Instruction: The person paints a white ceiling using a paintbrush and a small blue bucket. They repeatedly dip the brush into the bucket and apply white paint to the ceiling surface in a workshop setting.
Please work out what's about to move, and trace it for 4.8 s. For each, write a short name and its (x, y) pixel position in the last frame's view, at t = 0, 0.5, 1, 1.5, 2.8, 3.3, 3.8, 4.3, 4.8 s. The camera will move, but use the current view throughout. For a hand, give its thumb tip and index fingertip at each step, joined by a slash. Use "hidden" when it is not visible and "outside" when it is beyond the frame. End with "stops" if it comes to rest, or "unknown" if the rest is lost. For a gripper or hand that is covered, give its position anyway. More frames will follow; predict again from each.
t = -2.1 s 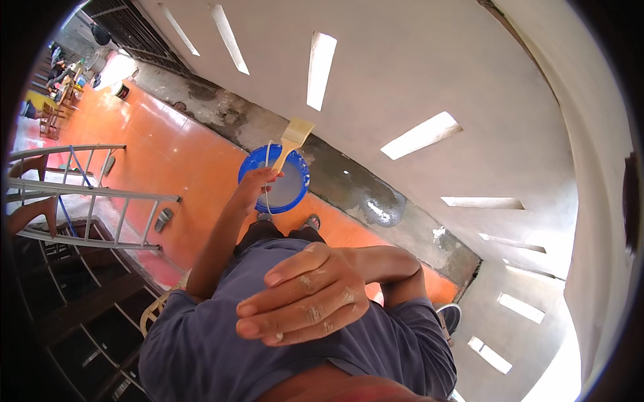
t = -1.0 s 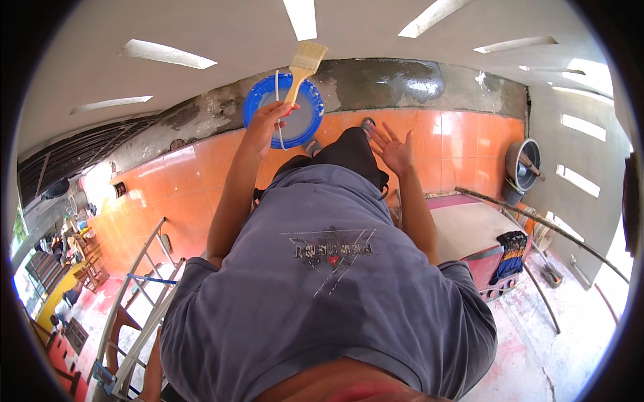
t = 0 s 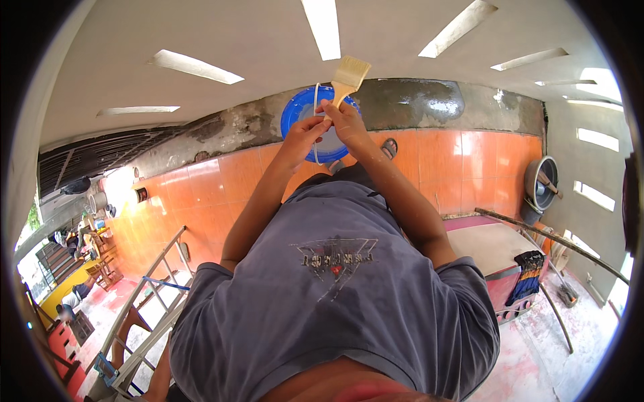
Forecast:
small blue bucket with white handle: (320, 125) (314, 132) (287, 132) (273, 131) (267, 148) (265, 149) (277, 141) (309, 120) (332, 109)
wooden paintbrush with red tip: (344, 87) (379, 115) hidden hidden hidden (310, 107) (322, 120) (341, 122) (352, 115)
left hand: (324, 121)/(332, 123) (302, 117)/(320, 112) (268, 106)/(297, 102) (247, 101)/(278, 93) (253, 121)/(272, 117) (254, 119)/(272, 116) (272, 115)/(286, 115) (309, 116)/(315, 114) (320, 113)/(322, 113)
right hand: (325, 103)/(321, 113) (398, 127)/(398, 124) (317, 109)/(316, 105) (302, 110)/(302, 106) (301, 117)/(307, 114) (303, 111)/(309, 106) (325, 109)/(332, 108) (346, 114)/(347, 117) (365, 107)/(361, 113)

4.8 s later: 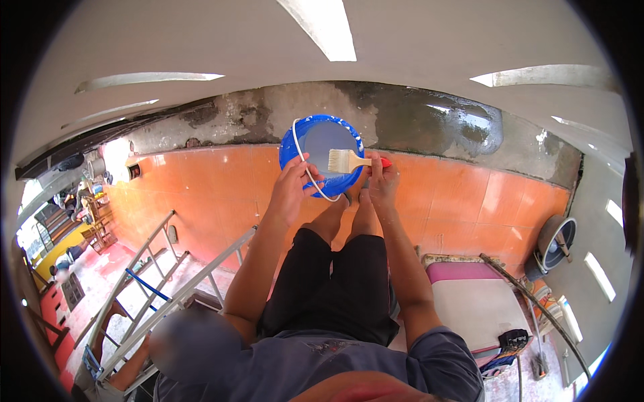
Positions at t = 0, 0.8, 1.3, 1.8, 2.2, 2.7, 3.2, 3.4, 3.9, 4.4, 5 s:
small blue bucket with white handle: (322, 155) (286, 132) (281, 140) (282, 138) (277, 142) (284, 144) (284, 148) stops
wooden paintbrush with red tip: (354, 161) (314, 7) (324, 19) outside outside (347, 32) outside (337, 36) outside (313, 5) (332, 8)
left hand: (301, 163)/(308, 155) (273, 139)/(279, 136) (262, 143)/(268, 142) (269, 146)/(277, 144) (267, 149)/(273, 146) (262, 150)/(268, 147) (264, 154)/(270, 151) stops
right hand: (376, 153)/(368, 157) (358, 25)/(340, 26) (359, 26)/(350, 27) outside outside (372, 34)/(364, 36) outside (366, 33)/(355, 35) outside (337, 0)/(332, 9) (368, 22)/(354, 19)

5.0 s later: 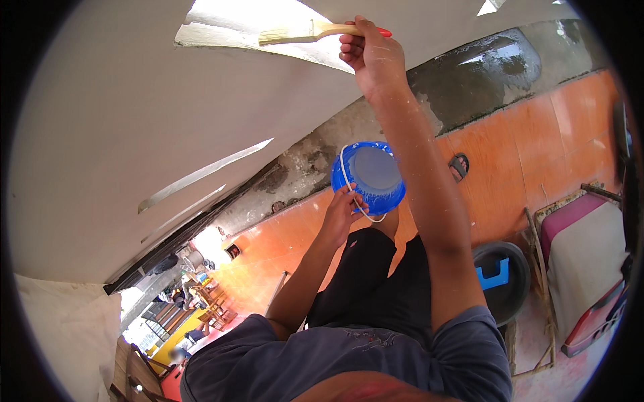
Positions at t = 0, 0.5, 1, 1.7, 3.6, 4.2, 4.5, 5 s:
wooden paintbrush with red tip: (320, 30) (307, 46) (339, 60) (343, 64) hidden hidden (245, 21) (286, 22)
right hand: (359, 22)/(347, 28) (343, 33)/(335, 41) (366, 45)/(358, 52) (370, 47)/(361, 54) (315, 6)/(302, 16) (306, 8)/(291, 16) (293, 5)/(277, 14) (335, 28)/(324, 31)

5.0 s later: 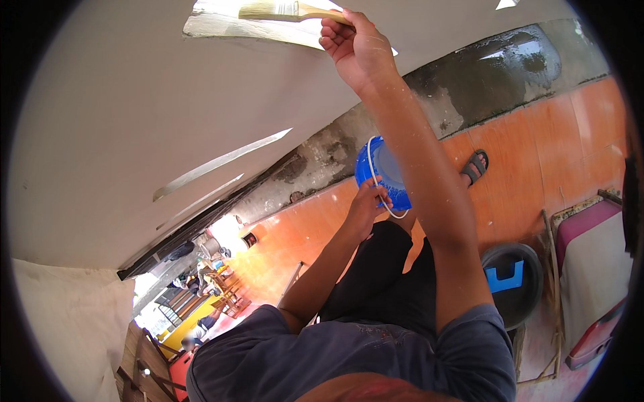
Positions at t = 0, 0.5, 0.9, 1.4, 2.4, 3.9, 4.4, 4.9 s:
small blue bucket with white handle: (382, 173) (396, 172) (386, 170) (394, 167) (421, 147) (459, 137) (451, 138) (443, 142)
wooden paintbrush with red tip: (300, 11) (335, 34) (315, 25) (358, 47) (466, 151) (469, 138) (476, 144) (467, 151)
left hand: (379, 187)/(381, 179) (383, 187)/(385, 179) (382, 184)/(384, 177) (380, 181)/(382, 174) (411, 159)/(411, 150) (468, 168)/(462, 146) (458, 167)/(450, 146) (448, 169)/(441, 150)
right hand: (350, 18)/(339, 20) (332, 25)/(339, 29) (362, 17)/(344, 21) (359, 43)/(360, 44) (488, 155)/(482, 150) (469, 137)/(472, 134) (492, 144)/(488, 145) (476, 149)/(474, 152)

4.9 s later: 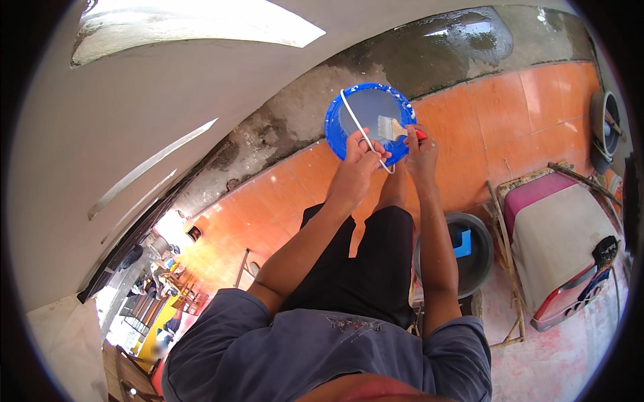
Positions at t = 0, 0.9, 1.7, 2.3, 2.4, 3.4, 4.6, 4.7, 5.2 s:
small blue bucket with white handle: (370, 124) (385, 133) (347, 125) (296, 123) (297, 126) (288, 139) (325, 129) (325, 129) (330, 134)
wooden paintbrush with red tip: (399, 130) (412, 145) (381, 125) (262, 23) (247, 14) (180, 6) (130, 7) (140, 18) (146, 11)
left hand: (375, 152)/(369, 132) (380, 149)/(369, 136) (332, 137)/(328, 128) (284, 137)/(282, 129) (284, 140)/(283, 132) (296, 150)/(294, 141) (305, 153)/(309, 146) stops
right hand: (408, 128)/(406, 131) (424, 140)/(420, 141) (415, 126)/(397, 127) (288, 19)/(286, 23) (275, 11)/(268, 16) outside outside/(161, 17) outside/(178, 13) outside/(179, 7)

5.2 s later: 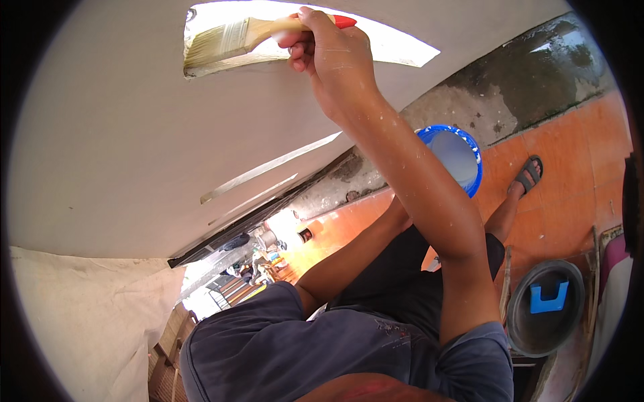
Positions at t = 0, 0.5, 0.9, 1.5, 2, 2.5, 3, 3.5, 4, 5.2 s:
small blue bucket with white handle: (451, 161) (452, 159) (448, 159) (451, 159) (446, 159) (448, 156) (436, 158) (434, 156) (436, 154) (408, 166)
wooden paintbrush with red tip: (257, 31) (254, 24) (248, 21) (223, 23) (218, 28) (206, 33) (224, 34) (241, 45) (314, 17) (285, 23)
left hand: (427, 179)/(433, 173) (431, 180)/(436, 172) (426, 180)/(431, 169) (424, 181)/(427, 170) (417, 180)/(421, 171) (414, 176)/(421, 168) (416, 174)/(420, 164) (416, 167)/(414, 159) (417, 169)/(416, 160) (410, 176)/(410, 167)
right hand: (305, 16)/(290, 28) (300, 13)/(286, 26) (294, 12)/(276, 27) (281, 2)/(268, 12) (281, 1)/(267, 13) outside/(275, 4) (266, 2)/(248, 40) (275, 37)/(266, 43) (356, 19)/(348, 23) (307, 7)/(304, 11)

